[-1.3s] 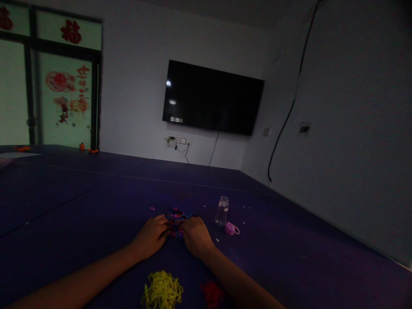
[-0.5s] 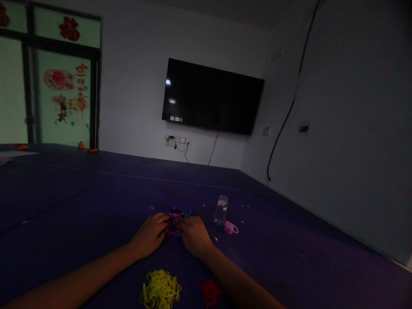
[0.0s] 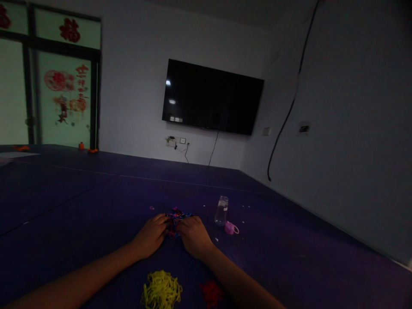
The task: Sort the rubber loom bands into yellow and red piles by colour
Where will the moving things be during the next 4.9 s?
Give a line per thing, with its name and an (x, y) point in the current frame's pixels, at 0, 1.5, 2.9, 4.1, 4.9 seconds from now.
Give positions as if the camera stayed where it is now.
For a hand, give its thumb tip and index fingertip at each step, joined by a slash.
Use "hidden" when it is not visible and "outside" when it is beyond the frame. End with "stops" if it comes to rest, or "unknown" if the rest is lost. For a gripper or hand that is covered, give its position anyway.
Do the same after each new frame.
left hand: (165, 231)/(173, 227) (166, 229)/(179, 218) (171, 232)/(180, 218) (165, 227)/(173, 226) (161, 232)/(166, 235)
right hand: (180, 233)/(176, 233) (181, 235)/(171, 223) (190, 230)/(183, 236) (192, 228)/(185, 228) (188, 227)/(187, 233)

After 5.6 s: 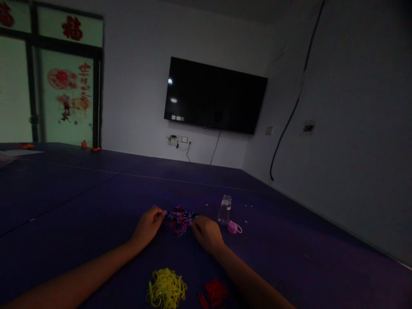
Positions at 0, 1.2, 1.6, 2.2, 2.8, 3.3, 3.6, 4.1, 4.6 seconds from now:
left hand: (165, 213)/(166, 219) (161, 213)/(163, 213) (158, 223)/(164, 216) (154, 222)/(164, 217) (159, 224)/(168, 215) (161, 228)/(168, 216) (160, 227)/(168, 218) (160, 223)/(167, 215) (163, 221)/(167, 215)
right hand: (191, 224)/(193, 229) (186, 232)/(184, 231) (186, 233)/(182, 232) stops

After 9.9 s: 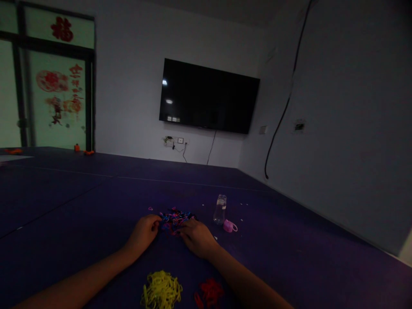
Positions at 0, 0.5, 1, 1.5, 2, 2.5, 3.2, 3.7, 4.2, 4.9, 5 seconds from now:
red rubber loom band: hidden hidden hidden (173, 238) (180, 241) (209, 283) hidden hidden hidden hidden hidden
left hand: (154, 227)/(163, 224) (152, 226)/(165, 217) (162, 224)/(174, 216) (171, 236)/(179, 219) (168, 226)/(175, 219) (166, 223)/(173, 222) (167, 225)/(172, 227) (158, 219)/(162, 221) (161, 233)/(176, 227) (159, 232)/(175, 224) (158, 231)/(174, 222)
right hand: (182, 235)/(177, 235) (182, 235)/(177, 235) (180, 234)/(175, 227) (172, 241)/(169, 240) (178, 243)/(179, 244) (209, 282)/(205, 281) (184, 238)/(176, 237) (184, 237)/(175, 233) (184, 238)/(173, 230) (186, 236)/(178, 231) (186, 235)/(178, 230)

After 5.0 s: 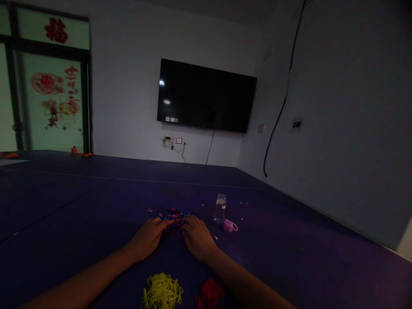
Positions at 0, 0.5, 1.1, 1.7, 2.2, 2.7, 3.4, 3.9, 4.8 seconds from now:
right hand: (186, 235)/(179, 231) (186, 235)/(179, 232) (185, 239)/(177, 238) (185, 241)/(175, 238) (181, 240)/(172, 234) (181, 241)/(170, 235) (182, 240)/(172, 236) (181, 241)/(171, 235) (180, 241)/(171, 240)

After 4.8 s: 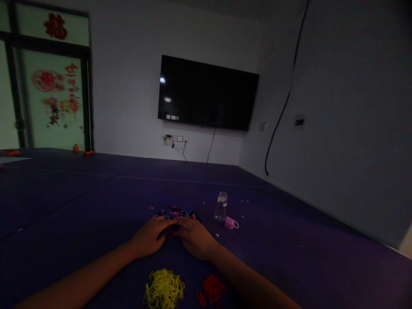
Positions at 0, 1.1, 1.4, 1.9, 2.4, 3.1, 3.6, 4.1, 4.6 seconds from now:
red rubber loom band: hidden hidden hidden (177, 239) (198, 276) (202, 287) hidden hidden hidden
left hand: (163, 236)/(177, 223) (167, 235)/(180, 217) (169, 239)/(181, 215) (171, 236)/(181, 216) (173, 232)/(181, 217) (173, 229)/(180, 217) (167, 226)/(173, 224) (165, 228)/(169, 229) (164, 233)/(175, 232)
right hand: (181, 238)/(172, 237) (179, 238)/(169, 237) (177, 242)/(169, 240) (184, 243)/(174, 244) (200, 274)/(198, 275) (191, 281)/(198, 286) (196, 218)/(191, 233) (190, 221)/(186, 238) (184, 227)/(179, 229)

